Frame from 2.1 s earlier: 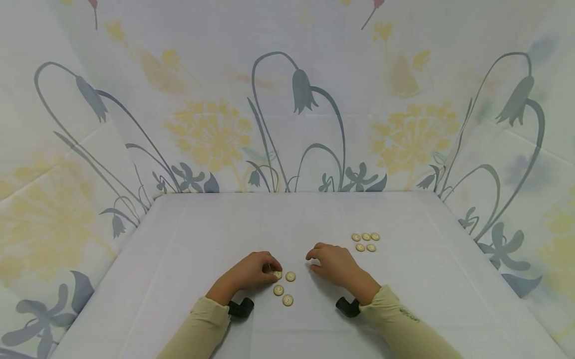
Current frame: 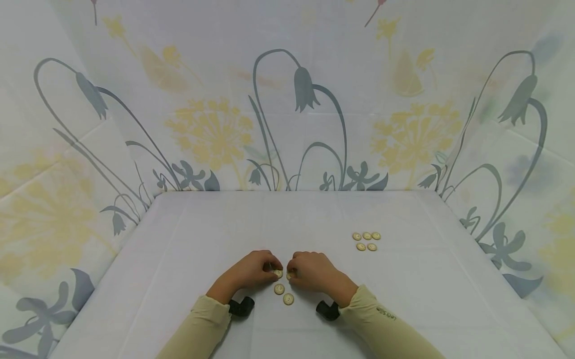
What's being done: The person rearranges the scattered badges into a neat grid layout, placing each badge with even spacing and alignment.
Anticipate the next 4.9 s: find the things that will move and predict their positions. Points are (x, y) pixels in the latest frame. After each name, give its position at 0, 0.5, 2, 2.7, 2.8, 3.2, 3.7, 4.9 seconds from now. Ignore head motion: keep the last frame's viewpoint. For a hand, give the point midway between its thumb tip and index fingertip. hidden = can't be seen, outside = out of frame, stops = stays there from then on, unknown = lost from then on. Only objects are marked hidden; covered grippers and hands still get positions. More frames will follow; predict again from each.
round cream badge with gold rim: (290, 275) (296, 273) (331, 257) (344, 254) (346, 253) (355, 251) (368, 247) (380, 244)
right hand: (294, 276) (299, 274) (329, 258) (344, 254) (347, 254) (356, 251) (367, 247) (379, 244)

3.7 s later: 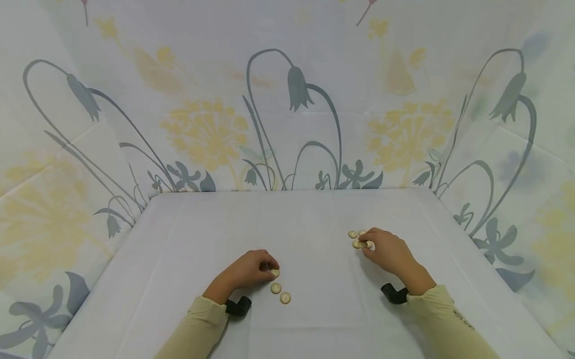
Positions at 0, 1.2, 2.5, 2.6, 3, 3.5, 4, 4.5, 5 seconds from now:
round cream badge with gold rim: (363, 244) (375, 242) stops
right hand: (363, 245) (375, 242) (377, 242) (376, 242) (369, 241) (356, 242) (341, 249) (328, 254) (313, 263)

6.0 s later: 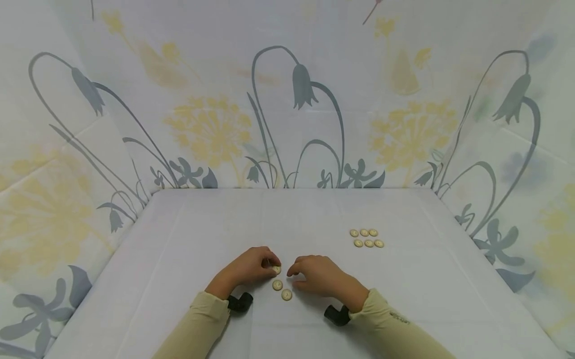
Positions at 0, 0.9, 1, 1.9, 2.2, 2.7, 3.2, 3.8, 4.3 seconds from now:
round cream badge with gold rim: (287, 294) (287, 294) (287, 294) (286, 293) (290, 290) (294, 286) (304, 279) (317, 273) (330, 270)
right hand: (294, 280) (285, 292) (285, 293) (288, 295) (292, 291) (296, 286) (306, 278) (318, 273) (331, 269)

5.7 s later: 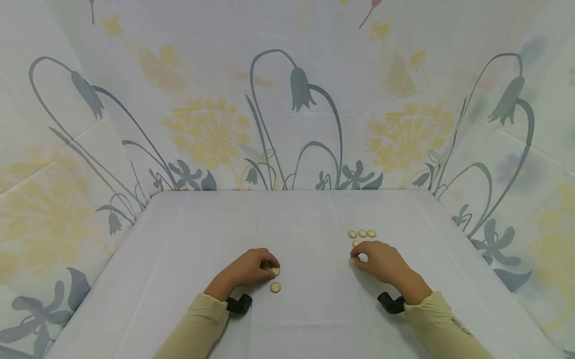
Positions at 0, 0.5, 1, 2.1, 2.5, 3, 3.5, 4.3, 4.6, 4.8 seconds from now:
round cream badge with gold rim: (355, 260) (364, 258) (372, 257) (382, 255) stops
right hand: (355, 259) (364, 257) (372, 256) (381, 255) (381, 255) (380, 253) (368, 250) (346, 251) (337, 254) (332, 255)

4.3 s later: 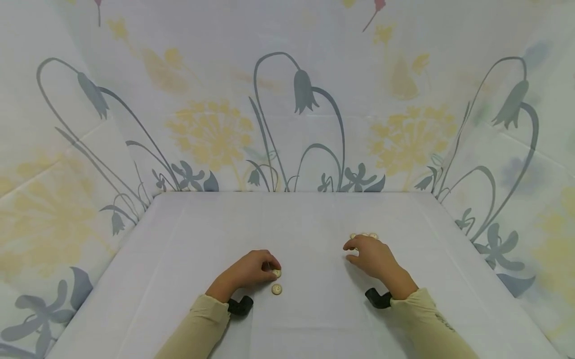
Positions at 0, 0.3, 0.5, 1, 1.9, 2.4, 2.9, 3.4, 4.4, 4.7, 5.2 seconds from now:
right hand: (348, 254) (339, 256) (334, 258) (321, 263) (301, 272) (294, 277) (285, 280) (276, 284) (278, 290) (279, 290) (283, 287)

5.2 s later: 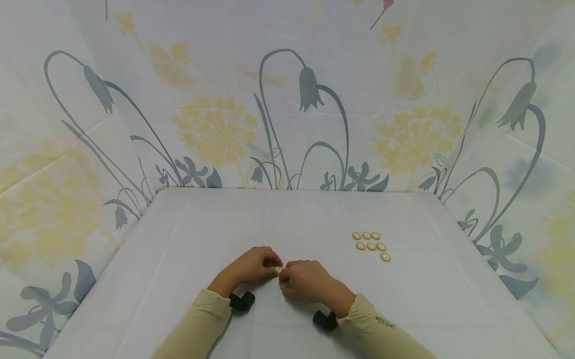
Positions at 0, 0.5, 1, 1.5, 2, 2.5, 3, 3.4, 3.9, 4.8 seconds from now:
round cream badge with gold rim: (281, 284) (289, 282) (299, 279) (308, 275) (315, 272) (321, 268) (330, 265) (337, 263) (348, 261) (361, 255)
right hand: (285, 285) (292, 283) (301, 279) (308, 276) (315, 272) (321, 268) (329, 266) (337, 264) (348, 260) (361, 255)

